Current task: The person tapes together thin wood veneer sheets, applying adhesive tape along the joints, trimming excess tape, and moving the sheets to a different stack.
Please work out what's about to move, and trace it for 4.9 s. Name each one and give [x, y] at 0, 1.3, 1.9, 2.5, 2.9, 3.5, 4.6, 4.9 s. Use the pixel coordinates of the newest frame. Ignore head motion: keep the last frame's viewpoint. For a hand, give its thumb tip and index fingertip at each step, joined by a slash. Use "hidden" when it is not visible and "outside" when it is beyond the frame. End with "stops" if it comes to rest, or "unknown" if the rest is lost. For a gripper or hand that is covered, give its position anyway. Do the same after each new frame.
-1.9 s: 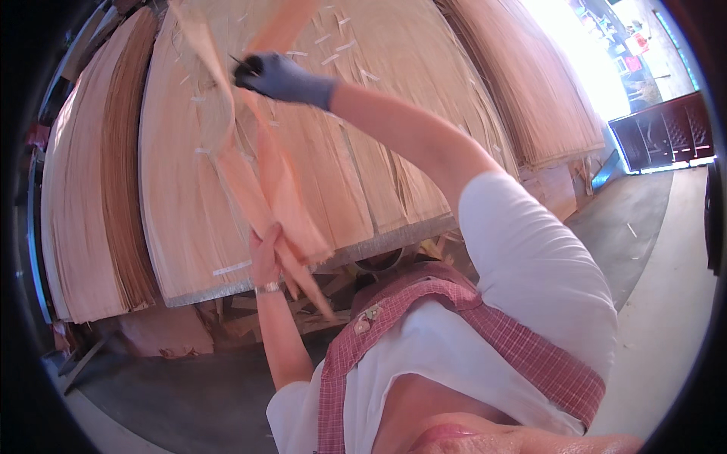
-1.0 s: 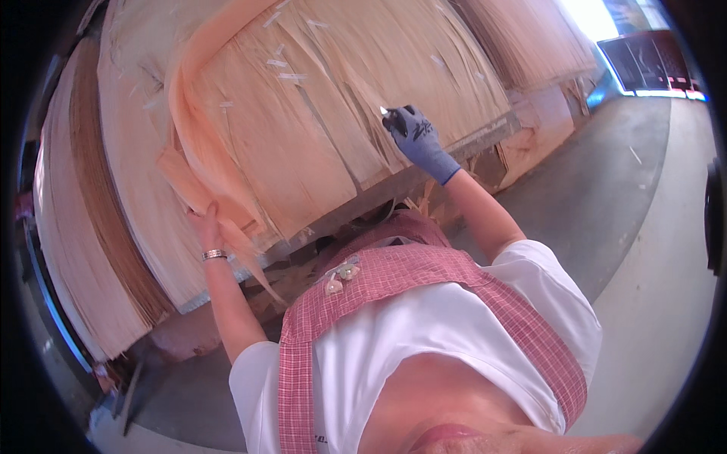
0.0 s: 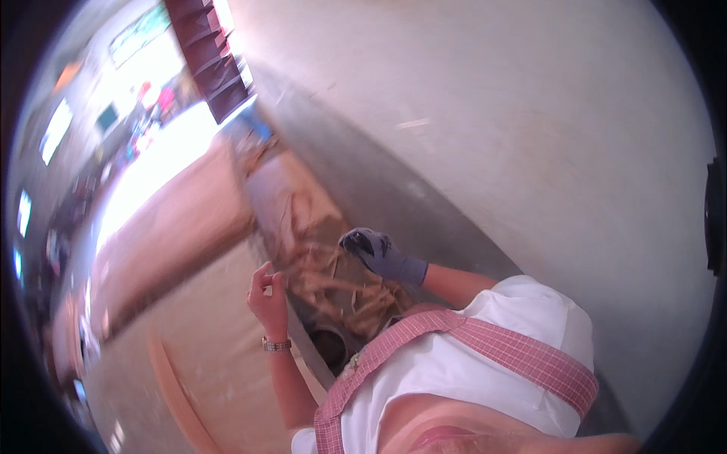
small utility knife: [351, 244] [554, 121] [355, 218] [329, 283] hidden hidden [233, 270] [221, 250]
white perforated tape strip: hidden [472, 247] [383, 286] [348, 317] [378, 357] [416, 402] [236, 223] [238, 248]
left hand: [275, 271]/[276, 282] [539, 70]/[526, 67] [342, 215]/[343, 221] [354, 344]/[360, 346] [340, 340]/[344, 351] outside [235, 296]/[232, 298] [212, 271]/[210, 273]
right hand: [353, 248]/[349, 240] [521, 100]/[510, 98] [347, 238]/[319, 197] [331, 286]/[322, 285] [338, 315]/[336, 316] [333, 316]/[332, 314] [239, 267]/[230, 275] [223, 251]/[225, 260]

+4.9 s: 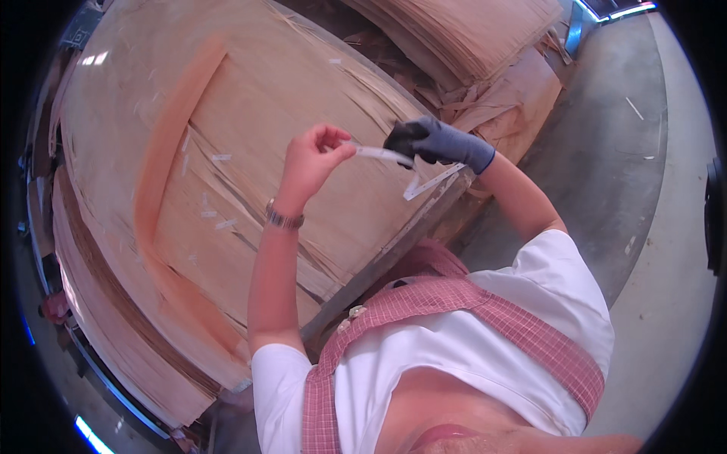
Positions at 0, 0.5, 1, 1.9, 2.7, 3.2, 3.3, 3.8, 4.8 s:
small utility knife: [400, 136] [404, 90] [404, 91] [388, 107] [210, 105] [204, 107] [209, 105] [227, 119] [243, 166]
white perforated tape strip: [415, 187] [412, 148] [431, 137] [447, 185] [317, 68] [311, 65] [310, 66] [304, 81] [305, 106]
left hand: [353, 152]/[347, 144] [371, 89]/[360, 84] [392, 113]/[383, 95] [371, 144]/[374, 118] [222, 142]/[207, 135] [215, 138]/[200, 132] [215, 137]/[200, 131] [221, 137]/[211, 124] [246, 192]/[228, 187]
right hand: [399, 148]/[386, 148] [395, 96]/[399, 103] [408, 95]/[412, 91] [386, 121]/[391, 124] [210, 124]/[219, 121] [204, 126]/[214, 122] [210, 123]/[220, 120] [230, 130]/[235, 123] [244, 182]/[255, 182]

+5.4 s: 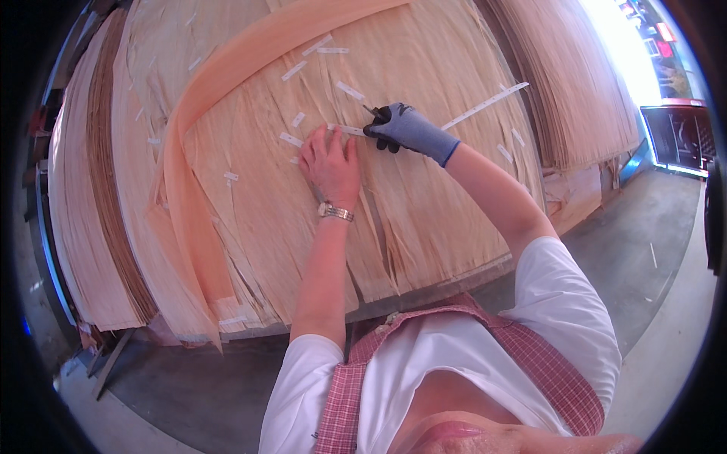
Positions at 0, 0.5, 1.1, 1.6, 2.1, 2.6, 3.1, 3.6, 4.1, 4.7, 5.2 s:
small utility knife: [376, 113] [377, 113] [380, 114] [401, 174] [418, 210] [410, 197] [365, 177] [350, 281] [257, 197] [228, 333] [228, 209]
wide orange veneer sheet: [178, 142] [178, 142] [178, 142] [178, 142] [178, 142] [178, 142] [178, 142] [178, 142] [178, 142] [178, 142] [178, 190]
white perforated tape strip: [477, 109] [480, 107] [478, 109] [477, 135] [483, 169] [479, 168] [459, 168] [418, 241] [375, 199] [287, 290] [210, 331]
left hand: [351, 141]/[338, 129] [364, 150]/[356, 131] [369, 153]/[363, 127] [367, 156]/[367, 133] [375, 236]/[368, 218] [378, 230]/[359, 214] [335, 227]/[319, 205] [316, 211]/[303, 193] [267, 234]/[236, 224] [232, 217]/[225, 207] [152, 242]/[159, 240]
right hand: [365, 130]/[376, 136] [368, 126]/[375, 132] [371, 127]/[377, 131] [414, 180]/[410, 173] [414, 221]/[417, 218] [399, 208]/[402, 210] [359, 192]/[364, 195] [345, 288]/[342, 283] [255, 213]/[263, 214] [232, 343]/[235, 324] [196, 215]/[218, 202]

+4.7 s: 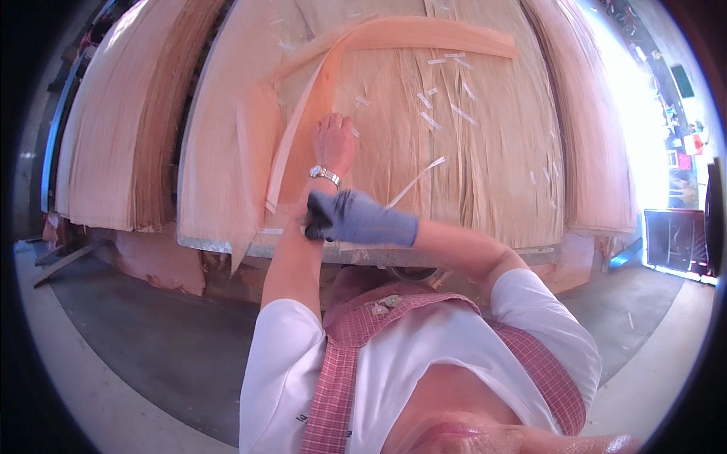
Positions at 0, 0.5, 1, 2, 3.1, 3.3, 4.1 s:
small utility knife: [311, 218] [350, 123] [371, 49] [509, 172] [490, 266] [519, 282] [585, 318]
wide orange veneer sheet: [318, 96] [299, 88] [352, 106] [456, 169] [458, 134] [465, 134] [476, 119]
white perforated tape strip: [411, 184] [268, 224] [328, 202] [434, 251] [473, 258] [495, 269] hidden
left hand: [344, 134]/[339, 125] [270, 106]/[274, 111] [328, 137]/[342, 139] [450, 150]/[438, 130] [436, 144]/[428, 131] [444, 148]/[438, 134] [487, 169]/[485, 150]
right hand: [312, 228]/[324, 211] [325, 111]/[334, 119] [367, 61]/[370, 51] [501, 180]/[510, 169] [489, 267]/[490, 260] [521, 278]/[516, 281] [578, 323]/[584, 318]

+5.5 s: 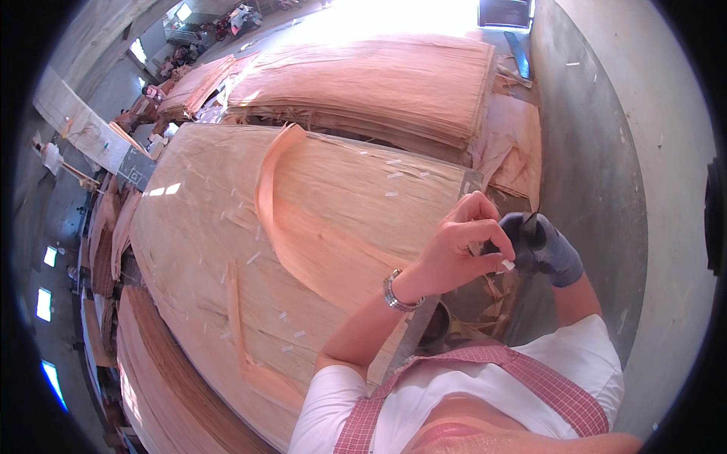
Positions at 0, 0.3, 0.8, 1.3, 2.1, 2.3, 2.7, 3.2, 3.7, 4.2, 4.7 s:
small utility knife: [529, 225] [518, 259] [486, 235] [467, 237] [353, 246] [350, 236] [319, 262] [372, 221] [393, 245] [396, 248] [310, 236]
wide orange veneer sheet: [312, 244] [312, 244] [312, 244] [328, 254] [320, 240] [325, 247] [324, 261] [329, 264] [355, 266] [337, 267] [337, 267]
white perforated tape strip: [507, 264] [501, 282] [476, 239] hidden hidden hidden hidden hidden hidden hidden hidden
left hand: [506, 260]/[507, 255] [512, 285]/[512, 274] [425, 233]/[425, 227] [325, 277]/[302, 274] [301, 247]/[300, 249] [300, 254]/[299, 256] [301, 264]/[318, 259] [277, 246]/[272, 243] [331, 275]/[324, 282] [349, 262]/[331, 243] [287, 240]/[276, 230]
right hand: [514, 264]/[498, 241] [522, 288]/[501, 264] [481, 240]/[482, 244] [463, 235]/[470, 238] [344, 270]/[352, 239] [339, 261]/[353, 232] [321, 275]/[324, 261] [361, 237]/[369, 232] [391, 260]/[396, 248] [395, 261]/[402, 250] [313, 242]/[318, 245]

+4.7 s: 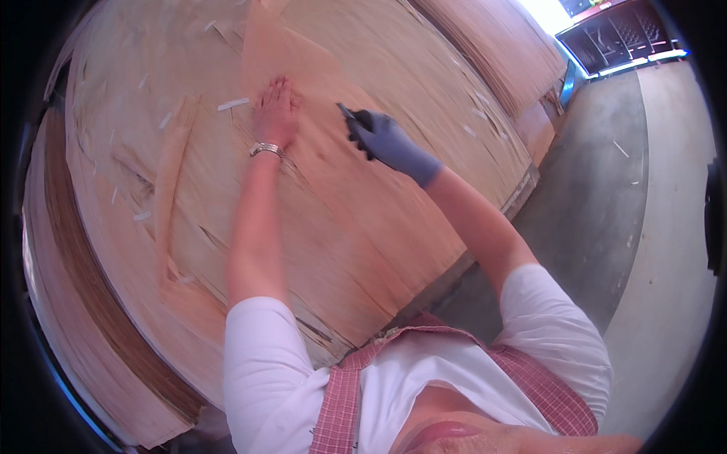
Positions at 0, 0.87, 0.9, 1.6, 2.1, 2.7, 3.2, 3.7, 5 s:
small utility knife: [351, 117] [348, 194] [352, 203] [329, 88] [368, 113] [426, 246] [374, 227] [366, 218] [488, 227]
orange veneer offcut: hidden hidden hidden hidden hidden hidden [281, 53] [122, 151] [154, 207]
left hand: [296, 98]/[286, 78] [321, 95]/[300, 71] [320, 95]/[297, 70] [317, 100]/[291, 53] [352, 121]/[341, 89] [344, 126]/[339, 96] [290, 52]/[292, 53] [112, 151]/[113, 134] [331, 140]/[327, 136]
right hand: [353, 128]/[353, 133] [355, 215]/[365, 201] [358, 224]/[370, 210] [336, 97]/[343, 90] [369, 121]/[375, 116] [432, 253]/[430, 242] [391, 232]/[388, 220] [382, 224]/[375, 215] [490, 232]/[479, 232]

